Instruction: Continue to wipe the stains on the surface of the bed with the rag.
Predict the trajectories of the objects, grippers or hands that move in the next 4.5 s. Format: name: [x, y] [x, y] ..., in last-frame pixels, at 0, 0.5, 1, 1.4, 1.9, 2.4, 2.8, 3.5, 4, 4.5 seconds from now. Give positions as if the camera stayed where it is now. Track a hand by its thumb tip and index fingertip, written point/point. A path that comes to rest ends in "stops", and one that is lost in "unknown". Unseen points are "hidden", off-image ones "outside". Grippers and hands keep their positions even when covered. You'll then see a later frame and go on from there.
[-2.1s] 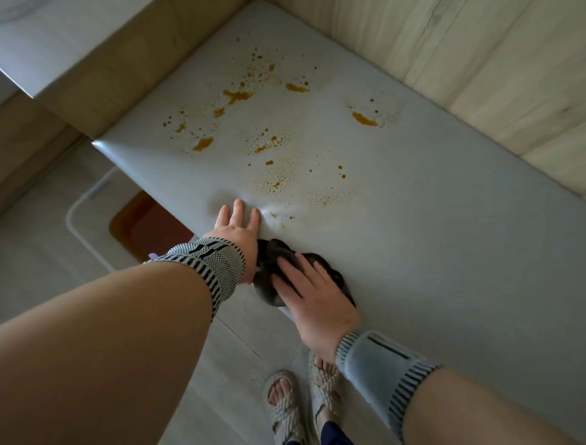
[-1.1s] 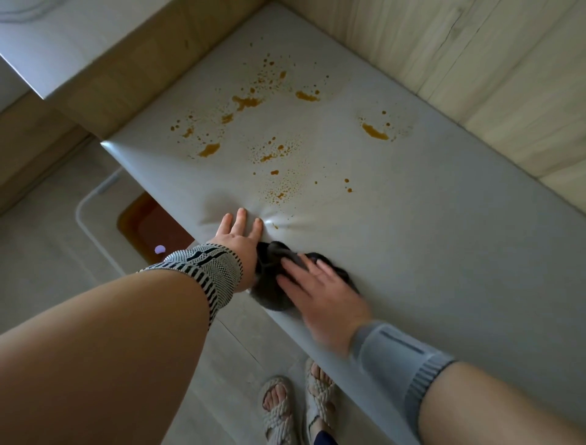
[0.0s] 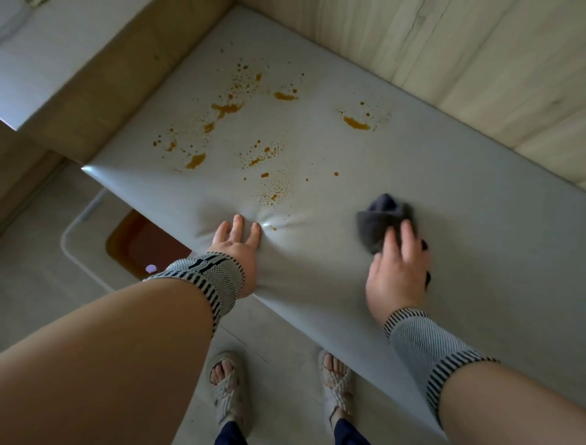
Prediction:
dark grey rag with purple underside: [392, 237] [363, 257] [360, 250] [326, 241] [327, 239] [337, 230] [290, 216] [326, 199] [310, 189] [312, 181]
left hand: [244, 282]/[255, 219] [225, 253]/[227, 194] [221, 257]/[228, 196] [212, 253]/[228, 198] [202, 245]/[227, 196] [206, 246]/[228, 197] [221, 246]/[228, 197] [264, 240]/[263, 163] [265, 243]/[263, 169] [268, 234]/[261, 165]
right hand: [383, 259]/[391, 238] [346, 276]/[365, 253] [341, 268]/[360, 243] [320, 266]/[333, 233] [321, 256]/[337, 224] [328, 246]/[346, 217] [296, 239]/[295, 209] [306, 221]/[316, 190] [288, 208]/[297, 189] [316, 203]/[306, 174]

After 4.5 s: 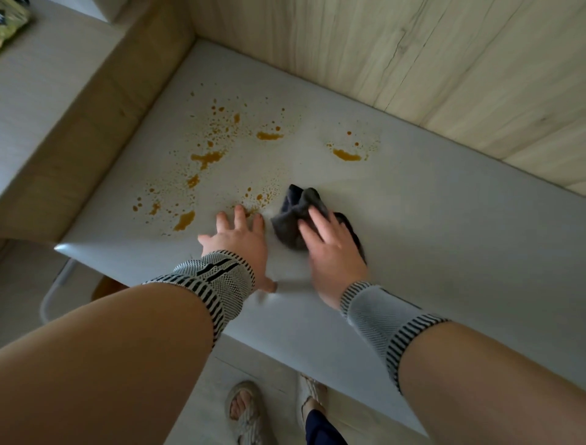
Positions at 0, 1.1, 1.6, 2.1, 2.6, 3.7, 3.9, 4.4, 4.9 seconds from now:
dark grey rag with purple underside: [312, 223] [376, 175] [354, 176] [328, 162] [326, 158] [405, 151] [312, 154] [301, 152] [292, 147]
left hand: [276, 288]/[255, 212] [291, 253]/[265, 174] [292, 254]/[265, 175] [292, 254]/[265, 176] [291, 255]/[265, 177] [292, 253]/[265, 176] [294, 251]/[265, 176] [245, 216]/[212, 143] [241, 222]/[213, 145]
right hand: [320, 246]/[304, 215] [380, 201]/[383, 171] [364, 165]/[365, 155] [334, 191]/[323, 173] [334, 176]/[321, 151] [384, 167]/[402, 143] [311, 179]/[305, 152] [314, 183]/[303, 162] [307, 168]/[294, 156]

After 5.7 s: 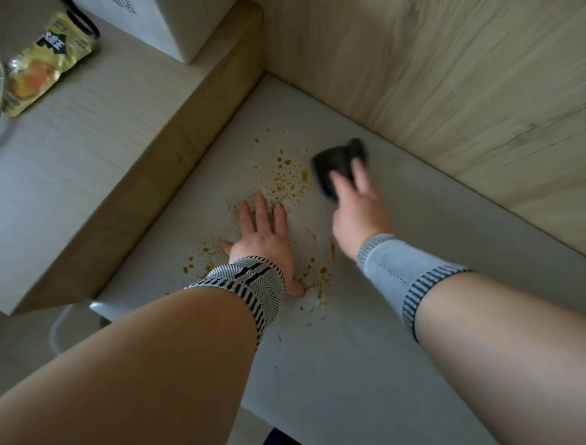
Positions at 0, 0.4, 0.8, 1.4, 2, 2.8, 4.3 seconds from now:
dark grey rag with purple underside: [342, 174] [381, 164] [362, 145] [284, 160] [295, 122] [212, 174] [318, 146]
left hand: [298, 293]/[274, 200] [298, 293]/[273, 202] [297, 291]/[273, 203] [298, 287]/[272, 202] [280, 278]/[228, 206] [278, 281]/[229, 210] [278, 284]/[228, 210]
right hand: [343, 205]/[333, 165] [373, 190]/[372, 155] [368, 166]/[361, 132] [304, 187]/[281, 160] [299, 134]/[285, 107] [234, 182]/[194, 164] [336, 151]/[315, 124]

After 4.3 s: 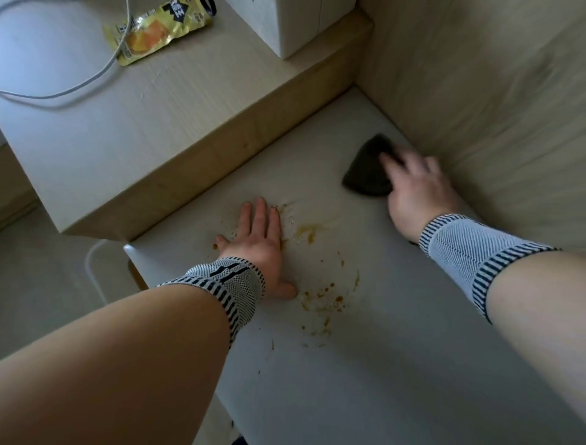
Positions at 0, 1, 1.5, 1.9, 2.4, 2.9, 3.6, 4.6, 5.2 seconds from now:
dark grey rag with purple underside: [380, 174] [422, 207] [395, 249] [387, 291] [320, 306] [270, 289] [332, 212] [307, 172] [185, 229]
left hand: [291, 294]/[270, 207] [293, 294]/[271, 206] [295, 294]/[270, 205] [246, 319]/[231, 233] [237, 329]/[217, 251] [238, 329]/[220, 252] [237, 329]/[218, 253] [238, 328]/[220, 253] [175, 323]/[149, 271]
right hand: [397, 186]/[385, 151] [423, 226]/[437, 194] [386, 264]/[409, 230] [379, 305]/[405, 274] [315, 343]/[324, 305] [284, 312]/[276, 266] [337, 226]/[343, 184] [302, 195]/[315, 154] [196, 246]/[177, 208]

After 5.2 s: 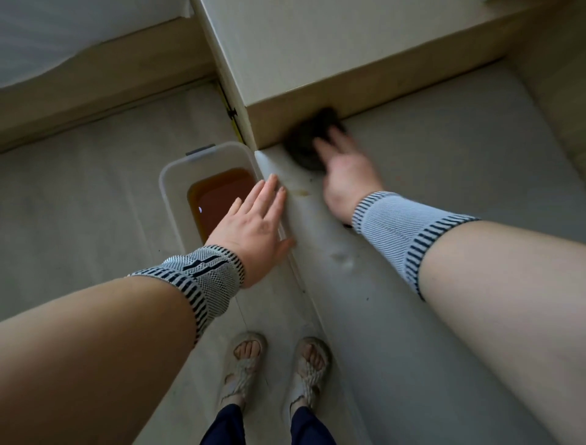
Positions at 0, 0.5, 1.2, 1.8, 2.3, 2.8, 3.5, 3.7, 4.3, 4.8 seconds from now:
dark grey rag with purple underside: [320, 149] [359, 162] [343, 207] [376, 251] [379, 240] [351, 238] [349, 228] [361, 282] [531, 377] hidden
left hand: [293, 233]/[279, 178] [270, 215]/[269, 178] [277, 231]/[285, 182] [356, 221]/[358, 217] [327, 222]/[312, 221] [332, 248]/[320, 205] [338, 249]/[324, 204] [352, 317]/[354, 265] [544, 339]/[537, 314] unknown
right hand: [328, 167]/[317, 126] [360, 184]/[358, 140] [349, 220]/[337, 200] [383, 219]/[382, 225] [450, 236]/[466, 269] [351, 246]/[369, 206] [356, 240]/[366, 218] [385, 300]/[396, 280] outside unknown

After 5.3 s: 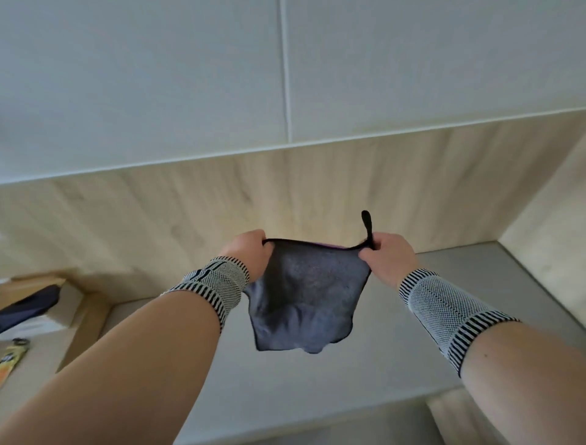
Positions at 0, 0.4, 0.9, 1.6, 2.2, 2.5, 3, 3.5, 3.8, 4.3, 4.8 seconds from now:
dark grey rag with purple underside: [307, 294] [437, 277] [462, 304] [464, 320] [471, 270] [470, 267] [467, 267] [469, 266] [492, 285] [527, 325] [501, 342]
left hand: [270, 239]/[261, 249] [399, 236]/[389, 245] [465, 236]/[452, 241] [455, 318]/[443, 298] [467, 265]/[456, 248] [467, 266]/[456, 249] [467, 266]/[453, 251] [465, 265]/[457, 249] [487, 281]/[479, 264] [522, 324]/[515, 301] [498, 346]/[495, 322]
right hand: [363, 250]/[359, 254] [490, 257]/[495, 264] [533, 284]/[537, 293] [463, 308]/[467, 295] [473, 259]/[486, 250] [475, 250]/[487, 244] [466, 251]/[468, 247] [484, 255]/[495, 248] [510, 279]/[524, 272] [554, 322]/[576, 322] [520, 339]/[541, 339]

